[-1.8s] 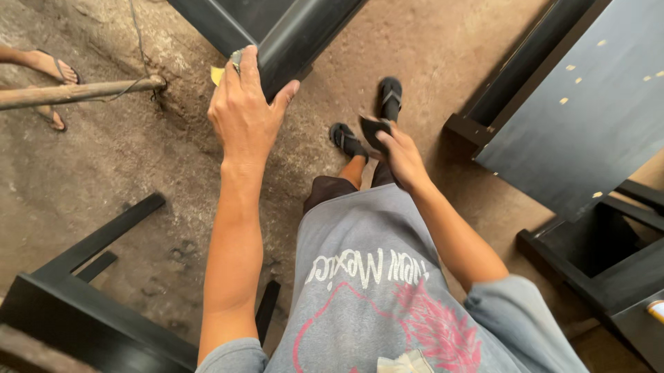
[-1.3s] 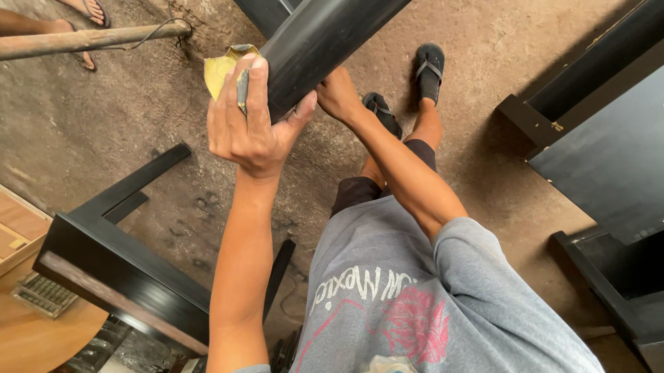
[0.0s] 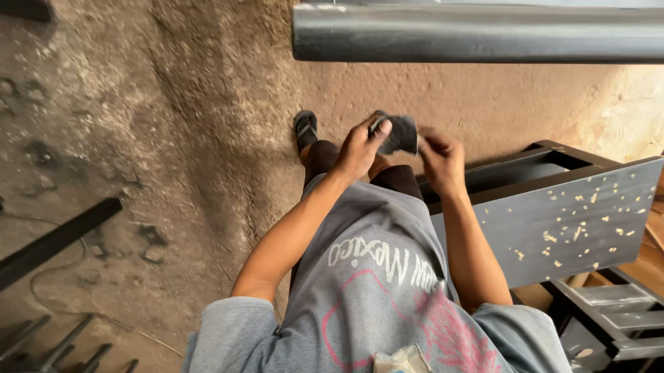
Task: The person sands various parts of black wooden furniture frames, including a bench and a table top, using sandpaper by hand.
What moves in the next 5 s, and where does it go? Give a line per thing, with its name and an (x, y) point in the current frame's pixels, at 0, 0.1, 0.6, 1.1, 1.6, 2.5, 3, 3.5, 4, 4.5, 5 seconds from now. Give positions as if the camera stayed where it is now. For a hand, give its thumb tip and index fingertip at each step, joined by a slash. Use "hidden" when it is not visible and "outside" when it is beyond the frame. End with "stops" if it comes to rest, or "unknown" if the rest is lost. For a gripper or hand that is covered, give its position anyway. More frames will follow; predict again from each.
folded gray sandpaper with yellow backing: (382, 126) (377, 103) outside (348, 5) (342, 10) (368, 88) (417, 122) (453, 155) outside outside outside
folded black sandpaper: (402, 135) (429, 126) (420, 140) (413, 143) (413, 145) (407, 107) (426, 141) (462, 163) (575, 97) (565, 100) (537, 60)
left hand: (390, 125)/(394, 132) (366, 101)/(373, 99) (377, 51)/(377, 51) (370, 55)/(364, 47) (360, 53)/(358, 51) (362, 91)/(361, 96) (408, 133)/(412, 126) (452, 159)/(448, 146) outside outside outside
right hand: (412, 143)/(409, 132) (440, 131)/(435, 127) (433, 146)/(429, 143) (422, 145)/(420, 143) (423, 145)/(420, 144) (424, 106)/(416, 101) (428, 144)/(423, 136) (453, 169)/(464, 153) (574, 106)/(574, 91) (545, 71)/(552, 59) (526, 63)/(523, 53)

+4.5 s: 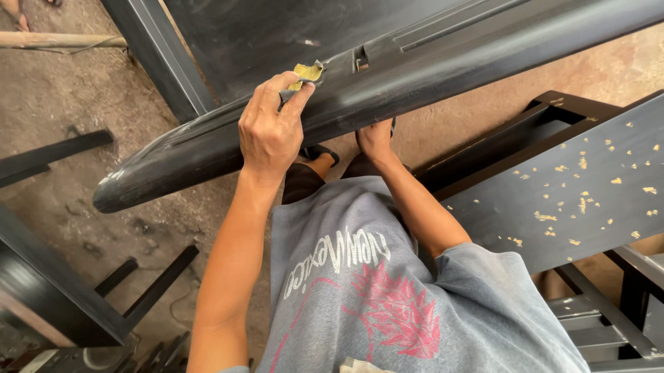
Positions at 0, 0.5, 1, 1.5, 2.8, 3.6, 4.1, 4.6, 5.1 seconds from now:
folded gray sandpaper with yellow backing: (305, 77) (332, 96) (333, 93) (331, 103) hidden (386, 42) (403, 96) (561, 96) outside
folded black sandpaper: (393, 126) (372, 88) (355, 55) (401, 107) (465, 134) (461, 143) (500, 153) (591, 92) (602, 24)
left hand: (298, 92)/(308, 82) (330, 105)/(335, 101) (328, 107)/(335, 99) (325, 115)/(336, 106) (437, 61)/(436, 69) (413, 87)/(411, 84) (399, 106)/(398, 95) (542, 109)/(561, 78) outside
right hand: (359, 110)/(361, 98) (350, 102)/(348, 93) (364, 89)/(360, 86) (401, 115)/(396, 117) (463, 135)/(462, 129) (464, 150)/(464, 140) (501, 160)/(497, 150) (598, 100)/(581, 99) outside

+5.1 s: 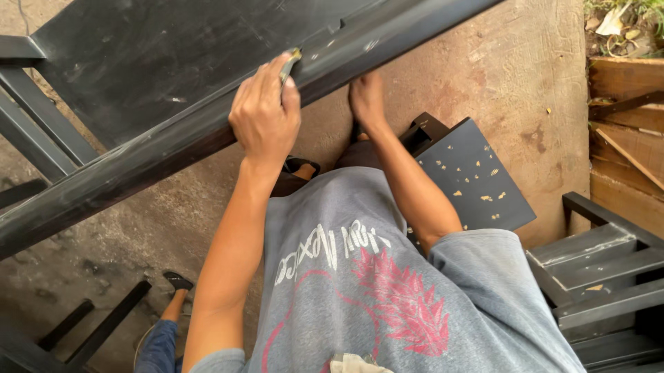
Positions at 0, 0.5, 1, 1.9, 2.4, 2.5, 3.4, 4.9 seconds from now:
folded gray sandpaper with yellow backing: (289, 64) (289, 54) (285, 48) (363, 136) (353, 32) (352, 20) hidden (382, 81)
folded black sandpaper: (339, 85) (326, 29) (330, 14) (405, 98) (404, 113) (414, 104) hidden (496, 49)
left hand: (287, 79)/(284, 56) (287, 67)/(282, 46) (289, 66)/(282, 45) (350, 138)/(355, 119) (369, 65)/(374, 65) (380, 64)/(384, 64) (368, 99)/(367, 99) (383, 83)/(379, 76)
right hand: (353, 69)/(346, 59) (328, 90)/(327, 82) (320, 48)/(318, 43) (409, 111)/(403, 113) (411, 122)/(404, 111) (423, 112)/(413, 103) (463, 80)/(455, 77) (498, 55)/(492, 50)

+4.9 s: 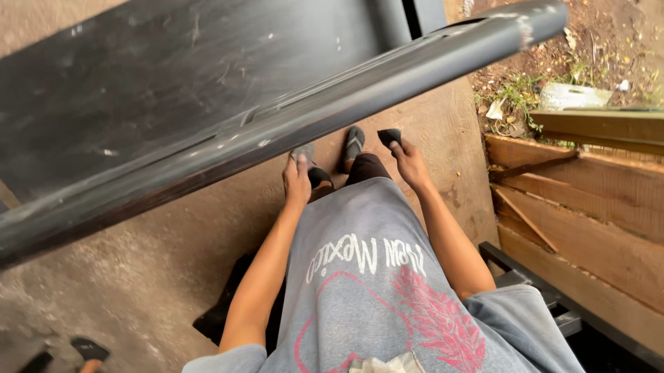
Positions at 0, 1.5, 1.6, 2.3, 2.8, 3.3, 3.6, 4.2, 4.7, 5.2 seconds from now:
folded gray sandpaper with yellow backing: (302, 153) (443, 46) (440, 49) (454, 50) (444, 55) stops
folded black sandpaper: (389, 137) hidden (463, 90) (523, 60) (517, 62) (523, 51) (499, 62) (506, 58) (532, 44) (509, 55)
left hand: (301, 156)/(301, 149) (436, 70)/(453, 37) (434, 72)/(450, 39) (441, 78)/(458, 43) (438, 78)/(448, 43) (436, 80)/(443, 46) (434, 81)/(441, 43) stops
right hand: (390, 142)/(388, 137) (449, 65)/(440, 60) (471, 74)/(462, 64) (512, 64)/(534, 48) (501, 64)/(542, 55) (514, 58)/(523, 48) (483, 70)/(522, 53) (499, 63)/(532, 52) (508, 55)/(534, 44) (500, 58)/(536, 47)

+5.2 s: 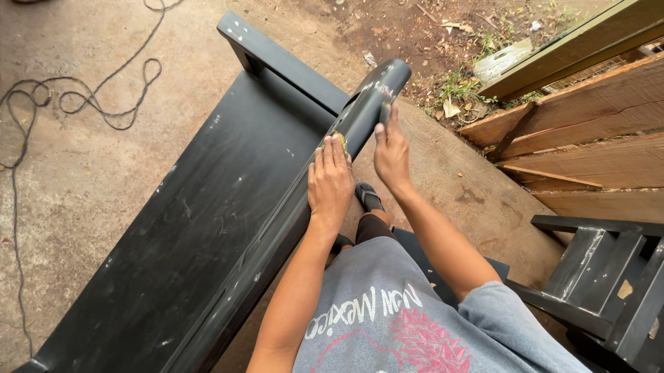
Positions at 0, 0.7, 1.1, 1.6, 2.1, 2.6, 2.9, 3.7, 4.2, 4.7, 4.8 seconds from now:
folded gray sandpaper with yellow backing: (339, 142) (341, 140) (340, 139) (339, 137) (341, 138) (340, 140) (341, 141) (339, 139) (299, 178) (256, 234) (265, 221)
folded black sandpaper: (386, 112) (395, 105) (397, 101) (396, 94) (395, 97) (398, 72) (397, 90) (368, 102) (355, 119) (339, 139) (335, 144)
left hand: (349, 158)/(333, 135) (349, 157)/(334, 135) (350, 157)/(335, 134) (348, 155)/(333, 135) (349, 156)/(335, 135) (348, 158)/(333, 137) (348, 159)/(334, 138) (346, 155)/(333, 139) (306, 184)/(299, 184) (255, 235)/(256, 239) (265, 223)/(267, 229)
right hand: (380, 118)/(400, 96) (385, 113)/(400, 93) (388, 113)/(404, 97) (388, 105)/(393, 104) (393, 109)/(398, 93) (384, 100)/(390, 74) (385, 102)/(406, 83) (372, 123)/(372, 101) (368, 84)/(365, 79) (364, 84)/(374, 79) (342, 160)/(334, 139)

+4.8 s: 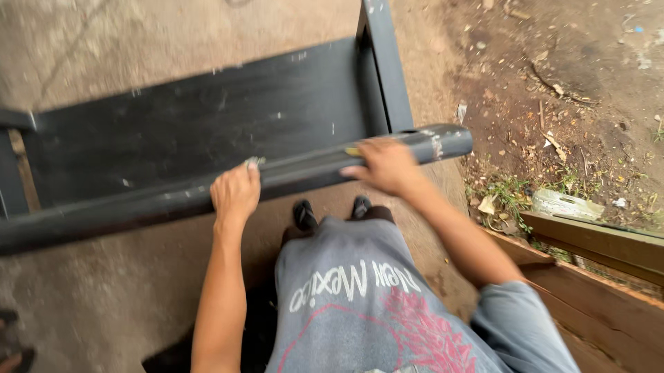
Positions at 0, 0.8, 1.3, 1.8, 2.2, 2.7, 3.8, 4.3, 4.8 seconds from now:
folded gray sandpaper with yellow backing: (254, 163) (277, 162) (161, 260) (115, 332) (68, 340) outside outside outside outside
folded black sandpaper: (355, 151) (392, 153) hidden hidden hidden hidden outside (82, 240) (66, 254)
left hand: (253, 164)/(251, 170) (279, 172)/(277, 168) (158, 267)/(161, 258) (113, 340)/(123, 330) (62, 348)/(73, 338) outside outside outside outside
right hand: (348, 169)/(359, 147) (379, 178)/(389, 143) (226, 207)/(211, 174) (52, 245)/(5, 223) outside outside outside (75, 250)/(65, 235) (60, 248)/(72, 245)

